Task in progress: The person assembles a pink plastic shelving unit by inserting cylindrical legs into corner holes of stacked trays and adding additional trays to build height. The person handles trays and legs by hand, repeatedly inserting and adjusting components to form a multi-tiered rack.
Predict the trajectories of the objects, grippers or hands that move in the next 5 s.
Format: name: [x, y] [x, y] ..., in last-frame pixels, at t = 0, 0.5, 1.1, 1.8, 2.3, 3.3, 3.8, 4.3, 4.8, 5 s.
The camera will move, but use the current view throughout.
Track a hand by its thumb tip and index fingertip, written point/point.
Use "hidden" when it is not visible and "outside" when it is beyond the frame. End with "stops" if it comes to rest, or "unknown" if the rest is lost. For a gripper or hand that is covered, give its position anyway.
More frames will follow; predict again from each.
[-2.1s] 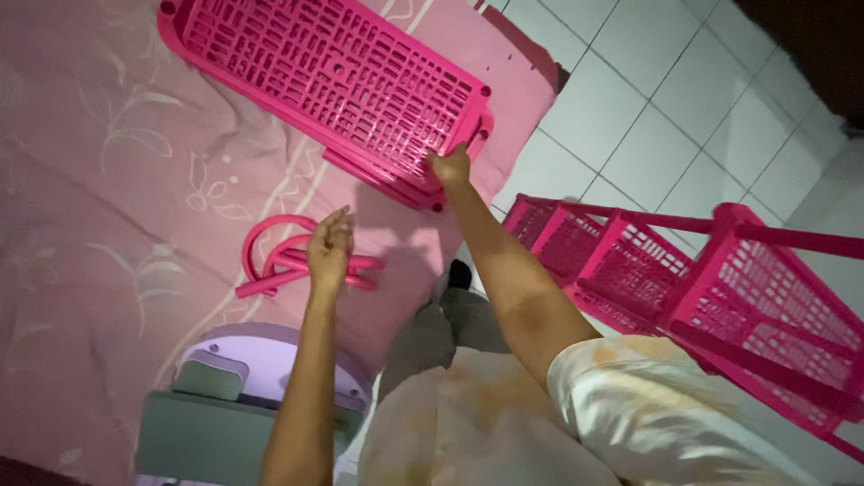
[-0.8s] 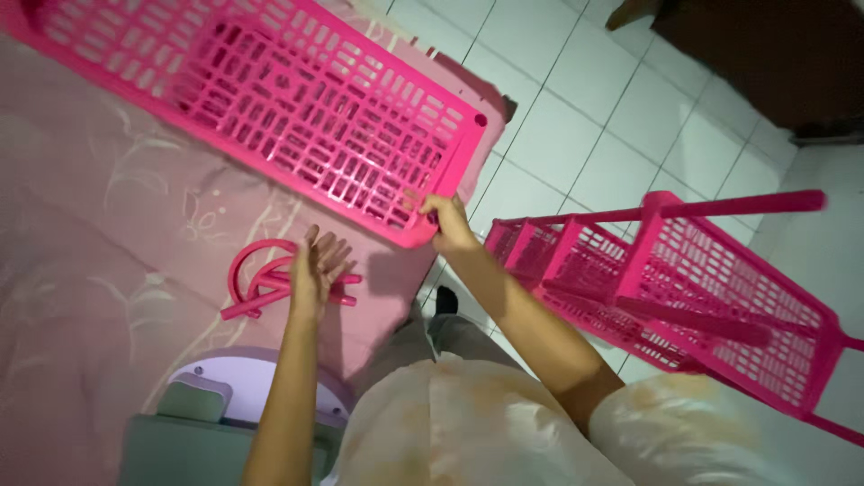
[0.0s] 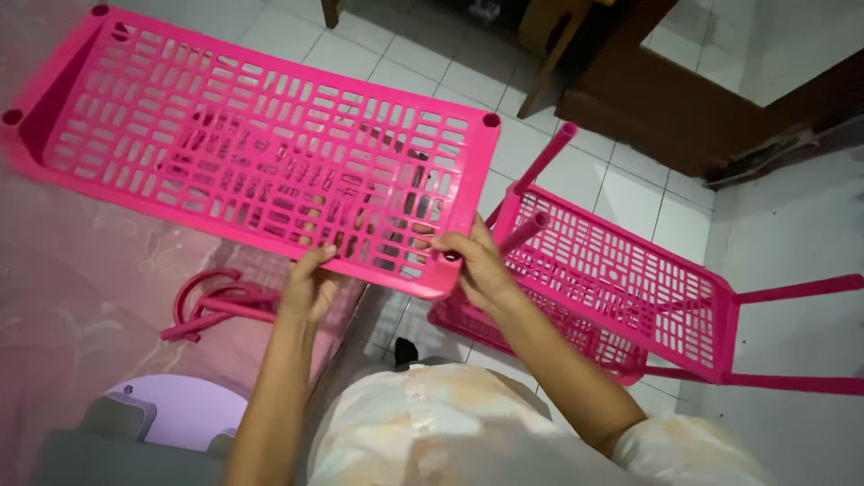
pink perforated plastic tray: [254, 149] [424, 181] [625, 217] [763, 248] [724, 241] [738, 254] [739, 259] [753, 266] [756, 274] [753, 278]
left hand: [328, 251]/[322, 214] [493, 285]/[497, 267] [623, 341]/[628, 298] [748, 344]/[739, 306] [717, 337]/[710, 314] [707, 333]/[703, 315] [708, 334]/[706, 317] [713, 328]/[713, 314] [726, 332]/[722, 325] [727, 337]/[726, 329]
right hand: [436, 242]/[441, 201] [615, 312]/[596, 278] [827, 373]/outside outside outside [857, 301]/outside [850, 297]/[862, 280] [798, 375]/[784, 346] [788, 378]/[807, 357] [805, 379]/[808, 363]

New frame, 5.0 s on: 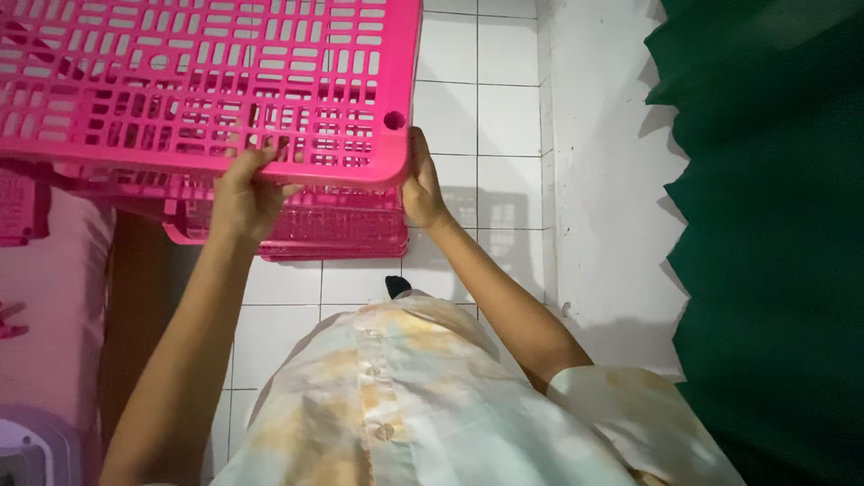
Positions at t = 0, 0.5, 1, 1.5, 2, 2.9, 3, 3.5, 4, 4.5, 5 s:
pink perforated plastic tray: [159, 63] [118, 56] [124, 68] [139, 74] [149, 79] [145, 71] [147, 61] [126, 22] [87, 25] outside outside
left hand: [265, 149]/[273, 141] [267, 162]/[256, 142] [261, 167]/[253, 155] [263, 168]/[259, 155] [267, 173]/[271, 168] [241, 164]/[264, 179] [232, 169]/[248, 179] [61, 186]/[61, 167] outside outside outside
right hand: [393, 154]/[387, 136] [393, 176]/[388, 145] [389, 175]/[386, 145] [402, 170]/[385, 150] [417, 155]/[388, 143] [398, 140]/[416, 99] [405, 129]/[444, 84] [140, 137]/[116, 97] outside outside outside

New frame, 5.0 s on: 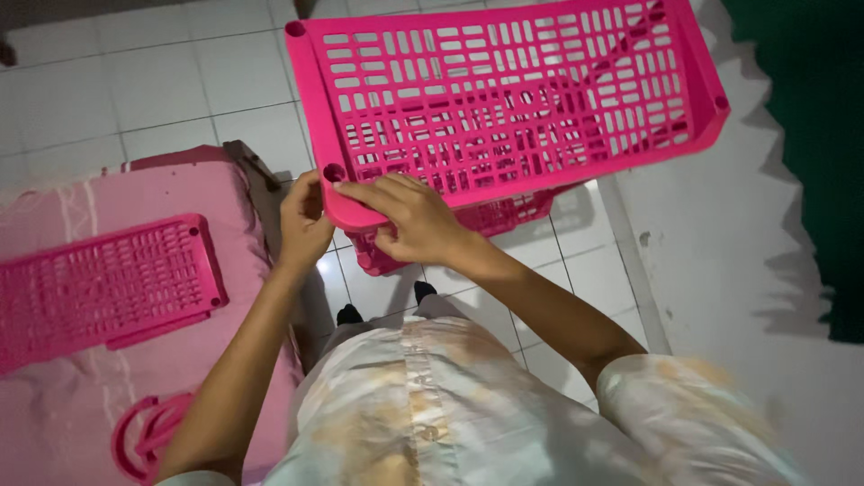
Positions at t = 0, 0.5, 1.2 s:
pink perforated plastic tray: [510, 99] [503, 127] [549, 157]
left hand: [345, 199]/[334, 176] [352, 209]/[358, 189] [382, 217]/[390, 206]
right hand: [382, 229]/[341, 184] [395, 239]/[355, 186] [396, 227]/[394, 184]

